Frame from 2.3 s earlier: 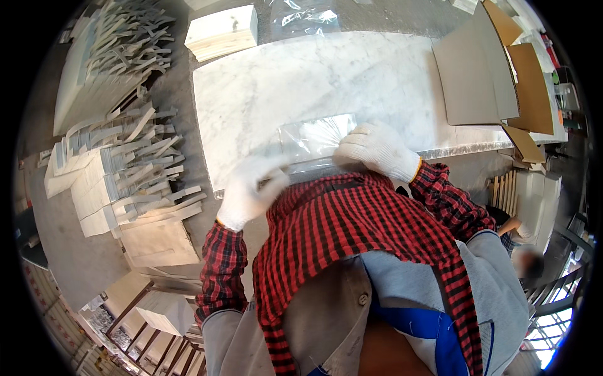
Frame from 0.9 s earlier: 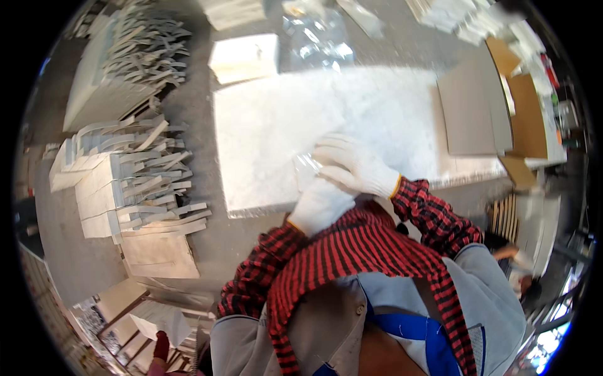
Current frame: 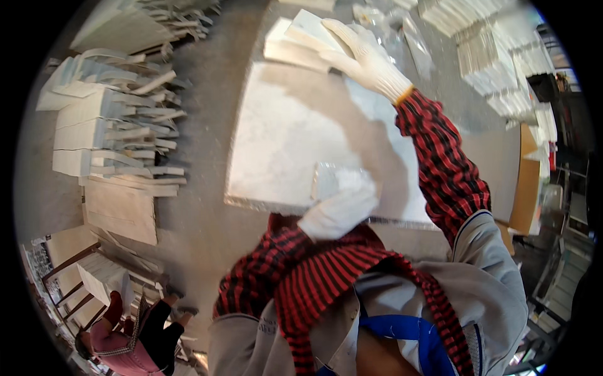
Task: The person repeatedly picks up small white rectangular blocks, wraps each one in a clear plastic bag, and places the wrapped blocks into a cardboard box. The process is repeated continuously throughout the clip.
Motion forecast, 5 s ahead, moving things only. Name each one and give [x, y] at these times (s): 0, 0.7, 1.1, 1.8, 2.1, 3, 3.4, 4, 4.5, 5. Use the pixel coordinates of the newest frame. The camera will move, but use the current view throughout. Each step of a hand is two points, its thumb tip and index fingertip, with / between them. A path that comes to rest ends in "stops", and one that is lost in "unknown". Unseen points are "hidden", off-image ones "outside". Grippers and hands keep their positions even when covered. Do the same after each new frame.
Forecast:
white marble tile: [316, 34] [340, 180] [349, 186] [355, 187] [355, 187] [355, 187] [355, 187] [355, 187] [355, 187] hidden
white marble tile: [285, 39] [285, 39] [285, 39] [285, 39] [285, 39] [285, 39] [285, 39] [285, 39] [302, 41] [369, 178]
clear plastic wrap: [339, 182] [332, 219] [332, 219] [332, 219] [341, 215] [377, 145] [355, 128] stops
left hand: [361, 216]/[372, 204] [322, 207]/[341, 171] [342, 191]/[324, 141] [317, 180]/[305, 145] [348, 204]/[375, 159] [336, 171]/[333, 143] [322, 146]/[314, 120] [345, 167]/[355, 163] [349, 167]/[355, 165] [335, 150]/[336, 154]
right hand: [323, 63]/[325, 29] [341, 199]/[341, 168] [358, 195]/[363, 163] [404, 216]/[391, 206] [334, 224]/[323, 216] [408, 102]/[385, 91] [360, 115]/[362, 99] [365, 85]/[374, 71] [299, 49]/[300, 26] [366, 200]/[367, 154]

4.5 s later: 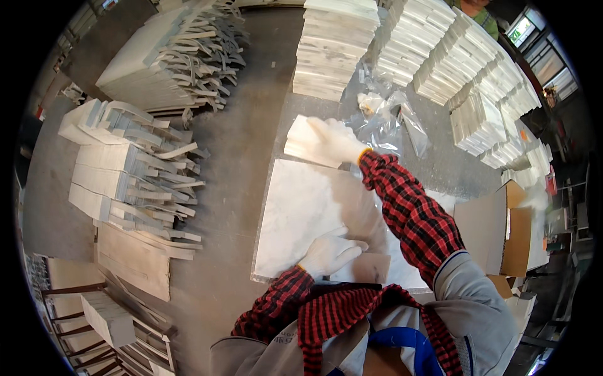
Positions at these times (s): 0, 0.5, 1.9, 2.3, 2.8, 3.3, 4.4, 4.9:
white marble tile: [314, 135] [372, 261] [361, 267] [361, 267] [361, 267] [361, 267] [361, 267] hidden
white marble tile: hidden [334, 158] [334, 158] [334, 158] [334, 158] [334, 158] [365, 237] [361, 266]
clear plastic wrap: [356, 221] [356, 221] [367, 216] [390, 203] [357, 289] [355, 274] [357, 275] [366, 299]
left hand: [356, 250]/[361, 246] [344, 236]/[345, 238] [366, 187]/[358, 180] [391, 182]/[380, 167] [320, 317]/[328, 315] [357, 292]/[365, 284] [358, 293]/[366, 285] [340, 295]/[357, 268]
right hand: [311, 146]/[312, 122] [370, 278]/[370, 242] [400, 221]/[401, 210] [408, 212]/[393, 185] [359, 306]/[353, 299] [362, 304]/[354, 299] [361, 252]/[359, 215] [363, 284]/[366, 247]

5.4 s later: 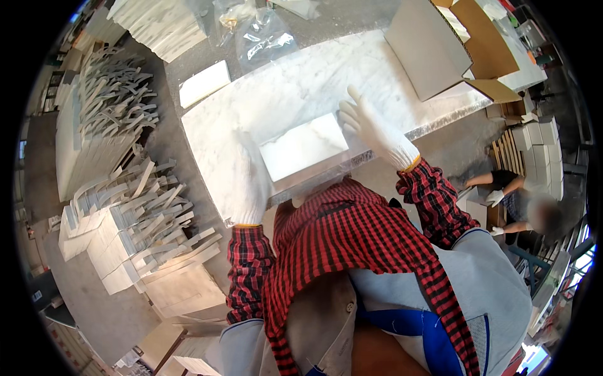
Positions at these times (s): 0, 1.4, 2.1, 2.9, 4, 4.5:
white marble tile: [204, 84] [204, 84] [194, 78] [295, 150] [306, 142] [306, 142]
clear plastic wrap: [318, 180] [287, 128] [291, 132] [276, 121] [307, 154] [322, 148]
left hand: [273, 150]/[256, 132] [277, 136]/[278, 134] [278, 141]/[280, 141] [261, 118]/[271, 116] [269, 195]/[267, 183] [318, 166]/[305, 125]
right hand: [338, 111]/[330, 104] [251, 89]/[249, 67] [216, 91]/[199, 67] [314, 166]/[288, 141] [347, 159]/[334, 155] [354, 176]/[350, 161]

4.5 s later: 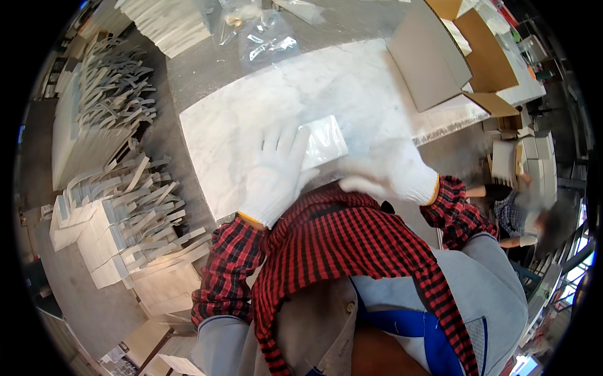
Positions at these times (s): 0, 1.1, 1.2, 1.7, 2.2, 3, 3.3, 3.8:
white marble tile: [310, 147] [314, 151] [315, 150] [309, 146] [310, 144] [310, 144] [318, 142] [295, 146]
clear plastic wrap: [320, 153] [317, 154] [316, 152] [314, 145] [316, 149] [314, 156] [322, 147] [292, 145]
left hand: [314, 171]/[304, 130] [303, 190]/[294, 128] [305, 181]/[296, 128] [293, 162]/[300, 141] [299, 175]/[309, 157] [296, 179]/[299, 169] [310, 164]/[305, 131] [270, 190]/[284, 169]
right hand: [350, 183]/[346, 167] [345, 179]/[306, 128] [339, 166]/[306, 117] [344, 128]/[335, 122] [363, 158]/[353, 148] [351, 174]/[351, 171] [349, 179]/[350, 176] [309, 160]/[317, 149]

